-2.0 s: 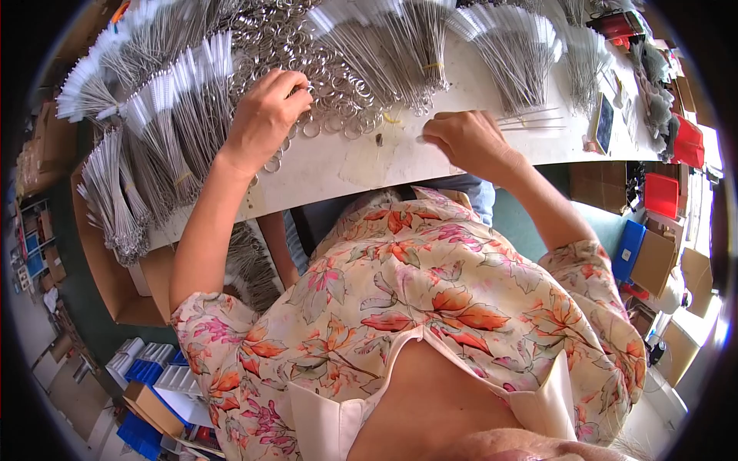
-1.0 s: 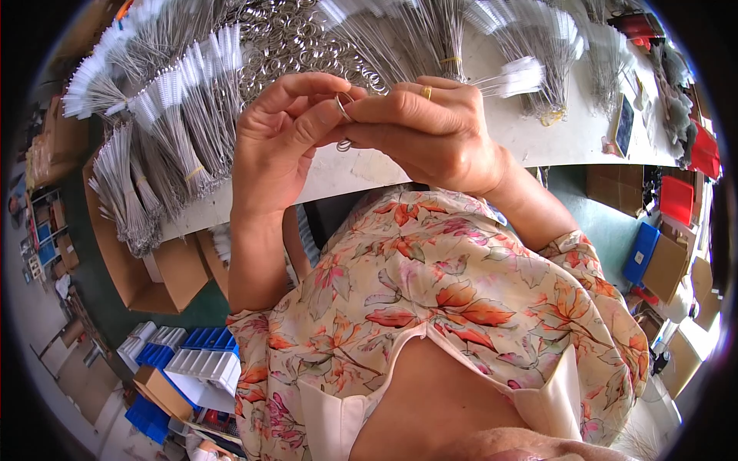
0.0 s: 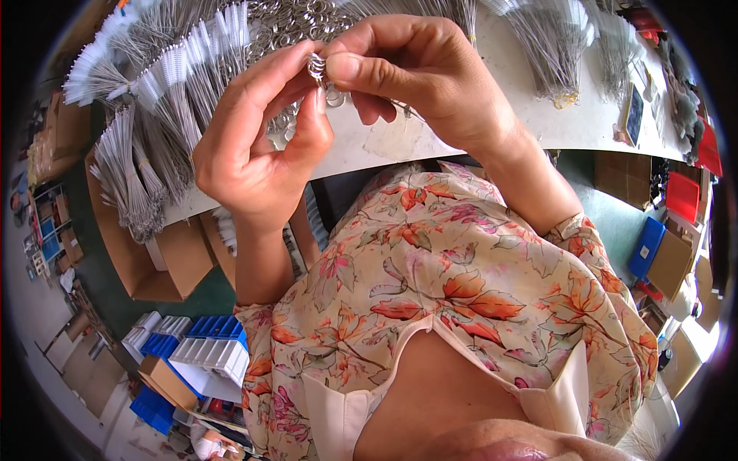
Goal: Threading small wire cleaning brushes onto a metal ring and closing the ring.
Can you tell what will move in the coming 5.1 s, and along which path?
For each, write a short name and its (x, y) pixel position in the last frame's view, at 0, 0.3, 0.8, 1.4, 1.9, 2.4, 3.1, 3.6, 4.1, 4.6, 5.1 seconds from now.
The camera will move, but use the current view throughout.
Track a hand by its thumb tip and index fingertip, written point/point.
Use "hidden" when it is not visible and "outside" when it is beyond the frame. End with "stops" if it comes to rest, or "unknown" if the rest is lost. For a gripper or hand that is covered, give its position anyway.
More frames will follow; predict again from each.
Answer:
metal split ring: (316, 69) (312, 84) (309, 88) (319, 86) (319, 84) (340, 103) (346, 135) stops
bunch of wire cleaning brushes: (398, 106) (377, 107) (390, 109) (372, 105) (367, 102) (441, 111) (432, 115) stops
left hand: (313, 88)/(292, 50) (304, 97)/(300, 59) (306, 102)/(295, 66) (313, 97)/(307, 63) (312, 98)/(309, 62) (322, 99)/(325, 83) (226, 68)/(216, 77) (178, 56)/(181, 56) (153, 155)/(151, 162) (149, 160)/(152, 166) (102, 142)/(103, 137)
right hand: (333, 63)/(324, 73) (341, 78)/(322, 85) (346, 80)/(342, 85) (344, 91)/(337, 89) (348, 78)/(335, 74) (380, 116)/(359, 110) (366, 21)/(374, 5) outside outside (547, 21)/(545, 22) (601, 3)/(592, 4)

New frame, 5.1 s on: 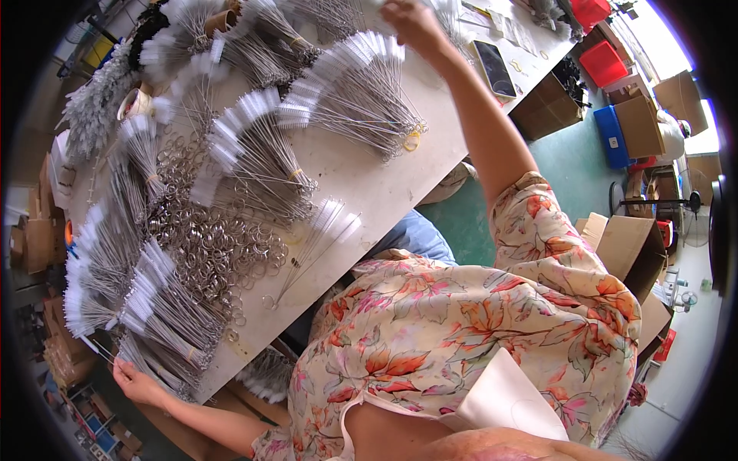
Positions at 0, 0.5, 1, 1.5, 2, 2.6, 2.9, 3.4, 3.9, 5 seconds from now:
metal split ring: (268, 303) (268, 303) (268, 303) (268, 303) (268, 303) (268, 303) hidden hidden hidden (243, 305)
bunch of wire cleaning brushes: hidden (426, 15) (265, 158) (252, 178) (247, 206) (257, 204) (237, 204) (280, 273) hidden (290, 285)
white-bristled wire brushes: (104, 354) (130, 309) (212, 215) (224, 244) (230, 257) (187, 248) (229, 209) (273, 282) hidden hidden
left hand: (120, 361)/(119, 356) (145, 306)/(152, 291) (256, 220)/(266, 214) (259, 255)/(273, 240) (262, 260)/(272, 239) (202, 275)/(224, 255) (240, 224)/(248, 216) (274, 241)/(253, 228) (268, 314)/(229, 202) (238, 311)/(239, 305)
right hand: (379, 10)/(376, 19) (426, 15)/(426, 19) (244, 174)/(246, 181) (233, 209)/(236, 208) (228, 239)/(245, 237) (243, 172)/(241, 197) (233, 186)/(227, 201) (246, 184)/(235, 202) (239, 286)/(237, 281) (273, 308)/(269, 304)

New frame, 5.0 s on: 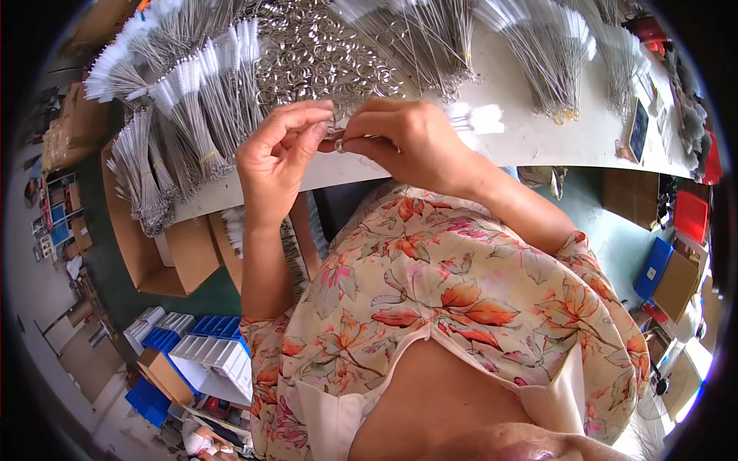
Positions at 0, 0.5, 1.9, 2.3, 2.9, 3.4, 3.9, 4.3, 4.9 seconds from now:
metal split ring: (334, 120) (327, 119) (302, 88) (291, 76) (289, 82) (221, 116) hidden hidden hidden
bunch of wire cleaning brushes: (452, 120) (435, 109) (336, 124) (338, 128) (307, 115) (262, 168) hidden hidden hidden
bunch of wire cleaning brushes: (398, 136) (396, 132) (347, 119) (347, 122) (315, 115) (279, 156) hidden hidden hidden
left hand: (320, 125)/(324, 120) (318, 126)/(330, 101) (291, 95)/(283, 59) (292, 87)/(283, 44) (273, 79)/(284, 66) (196, 109)/(225, 91) (285, 207)/(284, 209) (282, 229)/(279, 225) (181, 91)/(198, 75)
right hand: (360, 147)/(357, 140) (360, 148)/(353, 140) (329, 95)/(328, 96) (325, 86)/(320, 81) (324, 85)/(318, 86) (268, 128)/(269, 117) (330, 146)/(319, 138) (330, 152)/(323, 145) (367, 46)/(364, 43)

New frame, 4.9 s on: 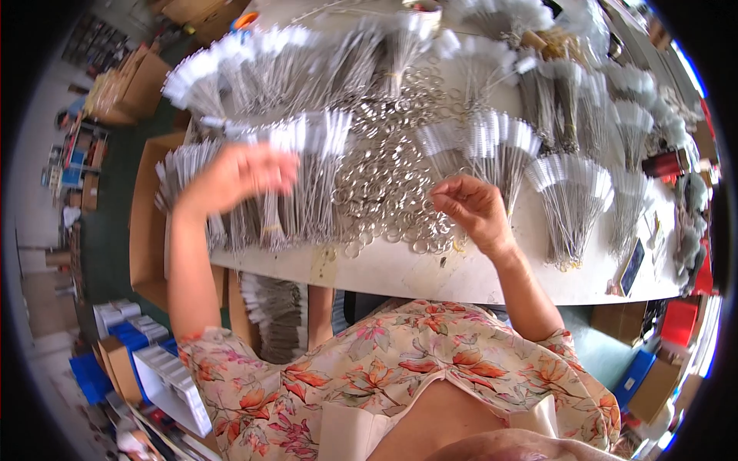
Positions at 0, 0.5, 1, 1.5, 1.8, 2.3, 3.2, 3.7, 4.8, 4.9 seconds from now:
bunch of wire cleaning brushes: hidden hidden hidden hidden hidden hidden (543, 139) (495, 270) (523, 282) (517, 276)
left hand: (277, 176)/(292, 163) (285, 63)/(273, 60) (322, 33)/(311, 36) (315, 60)/(310, 66) (289, 8)/(298, 11) (244, 116)/(262, 117) (510, 172)/(517, 157) (477, 262)/(491, 254) (414, 203)/(419, 197) (417, 205)/(418, 198)
right hand: (436, 202)/(434, 195) (500, 71)/(509, 87) (519, 26)/(523, 31) (552, 75)/(555, 74) (547, 89)/(552, 88) (615, 96)/(611, 98) (537, 150)/(513, 144) (531, 208)/(517, 210) (472, 261)/(471, 261) (470, 248)/(466, 243)

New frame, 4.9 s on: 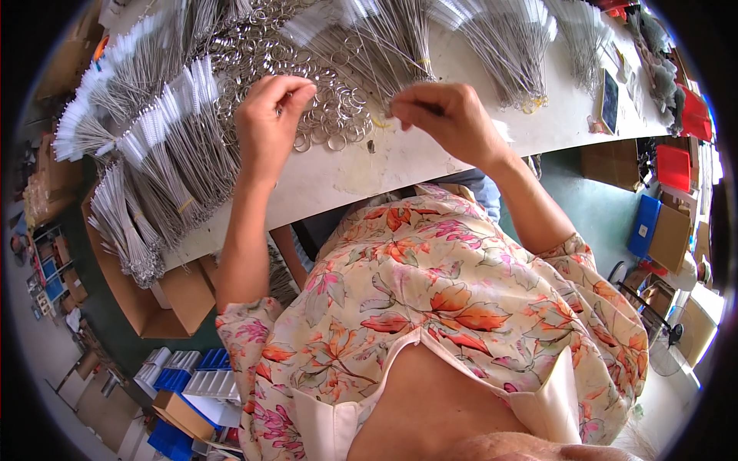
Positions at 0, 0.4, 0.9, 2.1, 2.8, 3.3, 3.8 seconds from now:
metal split ring: (311, 92) (300, 111) (272, 158) (312, 193) stops
bunch of wire cleaning brushes: (479, 124) (430, 109) (424, 95) (383, 143) (379, 151) stops
bunch of wire cleaning brushes: hidden hidden hidden hidden outside outside (598, 13)
left hand: (317, 95)/(315, 88) (278, 111)/(282, 96) (277, 165)/(269, 129) (212, 121)/(199, 133) (157, 188)/(153, 199) (138, 200)/(143, 207) (135, 202)/(137, 210)
right hand: (400, 111)/(394, 109) (321, 141)/(312, 132) (314, 165)/(295, 159) (335, 186)/(325, 188) outside (492, 23)/(491, 19) (618, 20)/(607, 19)

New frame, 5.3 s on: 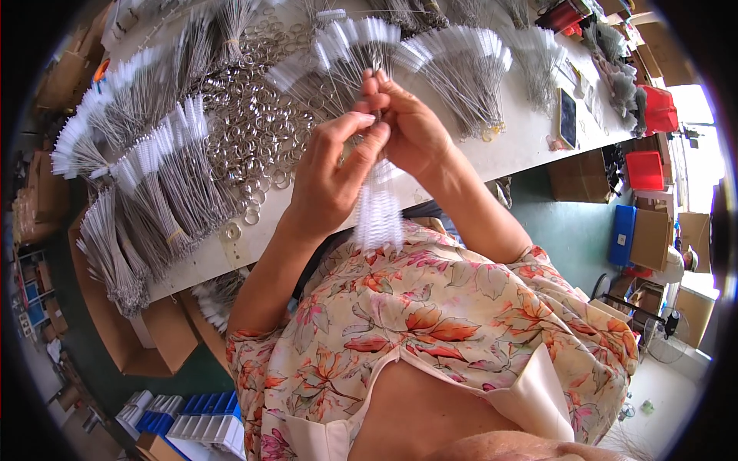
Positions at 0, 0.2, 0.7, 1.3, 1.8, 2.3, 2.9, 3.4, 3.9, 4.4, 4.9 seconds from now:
metal split ring: (292, 225) (292, 225) (285, 219) (275, 211) (278, 188) (257, 135) (266, 123) (255, 123) (251, 144) (195, 184) hidden
bunch of wire cleaning brushes: (352, 186) (352, 186) (367, 180) (383, 173) (347, 197) (298, 185) (308, 161) (273, 147) (283, 172) (256, 184) hidden
bunch of wire cleaning brushes: (377, 167) (392, 142) (395, 197) (347, 165) (350, 194) (297, 146) (322, 161) (275, 151) (286, 179) (258, 202) hidden
left hand: (374, 154)/(385, 131) (346, 151)/(263, 58) (358, 200)/(346, 183) (280, 211)/(280, 211) (270, 188)/(277, 169) (241, 154)/(227, 96) (243, 131)/(242, 77) (235, 114)/(250, 105) (244, 139)/(255, 132) (178, 164)/(202, 149) (268, 277)/(264, 279)
right hand: (385, 71)/(366, 79) (360, 107)/(346, 121) (356, 183)/(358, 200) (327, 206)/(325, 201) (318, 186)/(316, 196) (305, 119)/(294, 127) (293, 127)/(282, 128) (291, 128)/(288, 128) (279, 142)/(277, 142) (247, 185)/(246, 165) (305, 187)/(299, 180)

